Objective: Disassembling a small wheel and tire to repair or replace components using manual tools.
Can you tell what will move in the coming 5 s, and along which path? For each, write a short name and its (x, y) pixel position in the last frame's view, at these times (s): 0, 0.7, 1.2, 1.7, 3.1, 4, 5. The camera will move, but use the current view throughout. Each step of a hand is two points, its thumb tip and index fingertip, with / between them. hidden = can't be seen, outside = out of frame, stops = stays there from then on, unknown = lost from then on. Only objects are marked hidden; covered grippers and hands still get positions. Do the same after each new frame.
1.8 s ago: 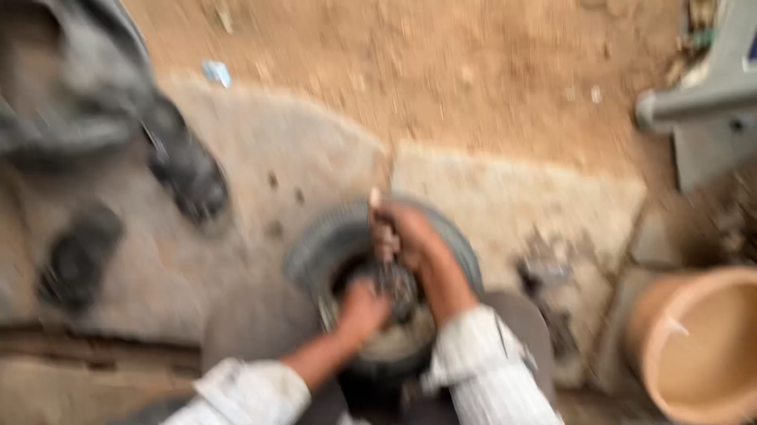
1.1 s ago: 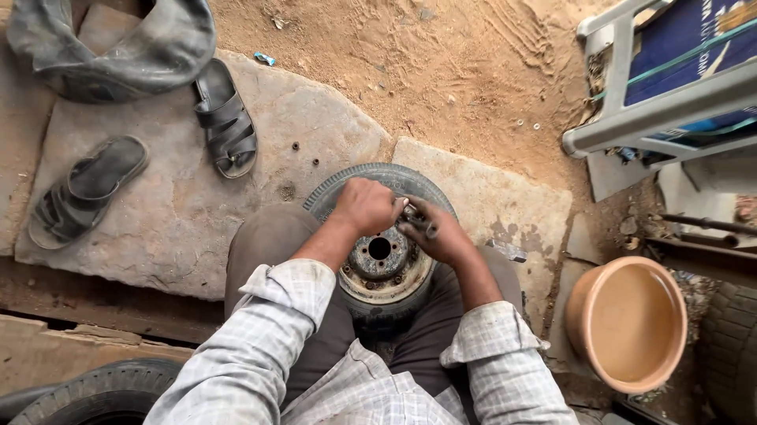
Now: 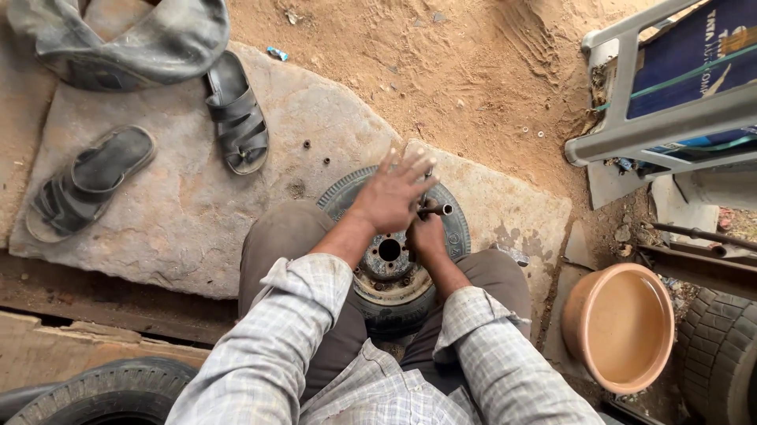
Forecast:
metal cross wrench: (422, 210) (400, 207) (406, 196) (408, 210) (412, 204) (407, 211) (395, 211)
small wheel with tire: (390, 250) (390, 250) (390, 250) (390, 250) (390, 250) (390, 250) (382, 231)
left hand: (420, 203)/(434, 176) (387, 240)/(384, 229) (399, 232)/(392, 221) (409, 202)/(417, 191) (417, 201)/(408, 198) (369, 169)/(363, 165) (344, 238)/(283, 202)
right hand: (410, 206)/(408, 211) (407, 208)/(401, 200) (415, 195)/(422, 189) (415, 221)/(408, 204) (413, 205)/(415, 193) (418, 214)/(416, 206) (402, 210)/(406, 207)

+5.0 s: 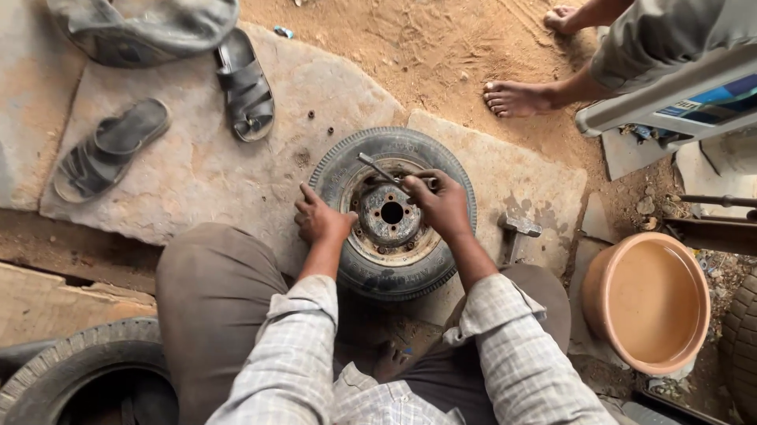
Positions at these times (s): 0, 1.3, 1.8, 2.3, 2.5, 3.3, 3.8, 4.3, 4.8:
metal cross wrench: (402, 184) (447, 206) (441, 248) (419, 210) (404, 196) (385, 143) (415, 163) (392, 167) (378, 174)
left hand: (355, 217)/(297, 184) (362, 216)/(314, 172) (361, 213)/(341, 204) (350, 178)/(350, 181) (384, 177)/(391, 181) (396, 135)/(389, 150) (392, 121)/(390, 139) (359, 118)/(352, 118) (366, 165)/(369, 159)
right hand: (408, 182)/(413, 181) (481, 196)/(480, 201) (469, 234)/(470, 231) (425, 180)/(435, 192) (421, 170)/(428, 178) (475, 145)/(470, 151) (413, 169)/(410, 162) (393, 171)/(392, 170) (379, 175)/(373, 175)

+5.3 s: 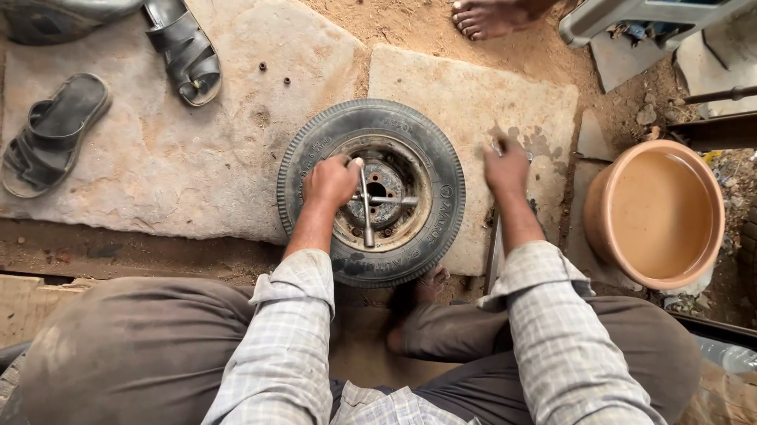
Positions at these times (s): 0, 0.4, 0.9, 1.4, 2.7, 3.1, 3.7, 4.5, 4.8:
metal cross wrench: (364, 197) (372, 151) (367, 147) (359, 149) (360, 154) stops
steel sledge hammer: (511, 171) (505, 178) (504, 176) (492, 143) (472, 124) (402, 136) (478, 94) (409, 130) (428, 133)
left hand: (356, 161)/(349, 166) (366, 153)/(368, 145) (384, 154)/(358, 131) (377, 135)/(355, 153) (377, 139)/(362, 157) (376, 141)/(362, 153) (374, 141)/(358, 160) (374, 143)/(361, 152) (377, 143)/(362, 159)
right hand: (480, 148)/(495, 134) (488, 208)/(506, 202) (493, 206)/(513, 206) (493, 164)/(488, 189) (475, 181)/(458, 186) (424, 173)/(442, 191) (474, 158)/(461, 183) (423, 171)/(436, 195) (442, 172)/(432, 168)

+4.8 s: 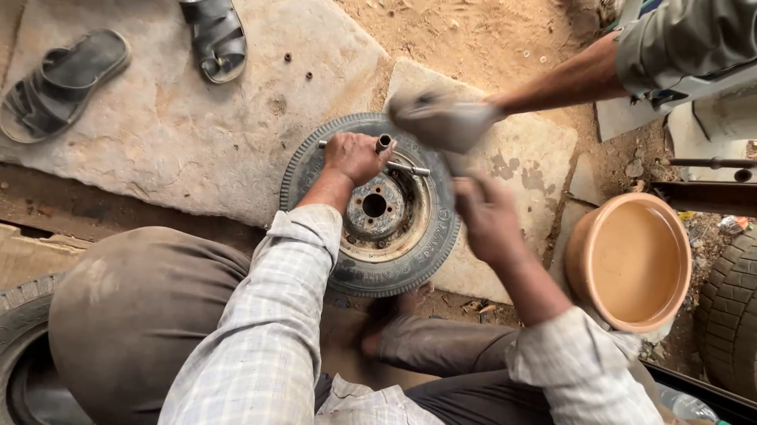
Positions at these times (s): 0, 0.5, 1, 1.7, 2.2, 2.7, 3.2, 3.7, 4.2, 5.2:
metal cross wrench: (377, 157) (377, 156) (377, 156) (357, 198) (384, 184) (391, 168) (381, 160) (395, 169) (388, 157) (384, 157)
steel sledge hammer: (448, 144) (504, 192) (495, 214) (498, 220) stops
left hand: (396, 146)/(378, 160) (397, 144)/(365, 164) (396, 142)/(369, 164) (380, 204)/(360, 183) (410, 192)/(384, 180) (389, 172)/(387, 150) (372, 163)/(355, 173) (402, 180)/(400, 193) (384, 166)/(394, 141) (381, 167)/(362, 141)
right hand: (470, 178)/(456, 175) (505, 211)/(521, 228) (494, 218)/(507, 216) (414, 223)/(406, 222) (435, 188)/(409, 194) (425, 174)/(414, 173) (432, 140)/(414, 144) (380, 111)/(371, 120) (391, 153)/(404, 154) (387, 172)/(395, 173)

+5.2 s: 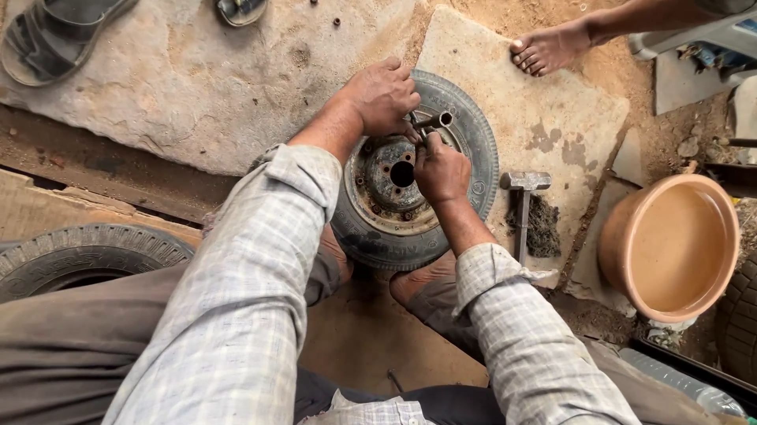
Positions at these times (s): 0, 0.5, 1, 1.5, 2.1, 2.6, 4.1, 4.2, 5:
metal cross wrench: (418, 126) (419, 122) (446, 111) (436, 139) (405, 124) (516, 168) (560, 217) (552, 233) (553, 189)
small wheel with tire: (402, 172) (402, 172) (402, 172) (402, 172) (402, 172) (414, 185) (413, 172) stops
left hand: (413, 138)/(395, 106) (412, 130)/(379, 118) (422, 107)/(420, 107) (392, 90)/(383, 70) (389, 74)/(386, 60) (368, 154)/(342, 146) (382, 145)/(387, 147) (380, 148)/(383, 149) (375, 153)/(381, 149)
right hand: (418, 143)/(427, 145) (425, 126)/(434, 130) (436, 125)/(436, 108) (429, 127)/(425, 131) (402, 131)/(400, 118) (501, 166)/(508, 152) (553, 209)/(558, 228) (544, 223)/(549, 238) (555, 187)/(547, 194)

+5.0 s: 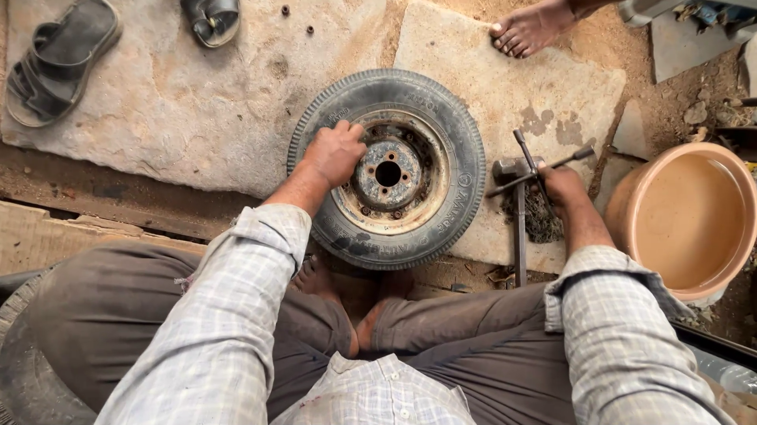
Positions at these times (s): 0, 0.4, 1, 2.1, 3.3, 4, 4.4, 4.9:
metal cross wrench: (538, 172) (524, 154) (522, 138) stops
left hand: (349, 157)/(355, 153) (349, 158)/(355, 156) (352, 153)/(352, 152) (354, 185)/(350, 181) (353, 187)/(352, 187) (354, 186)/(349, 183) (367, 161)/(353, 156) (372, 198)/(371, 195)
right hand: (540, 170)/(534, 178) (517, 156)/(525, 149) (405, 208)/(409, 210) (406, 213)/(405, 214) stops

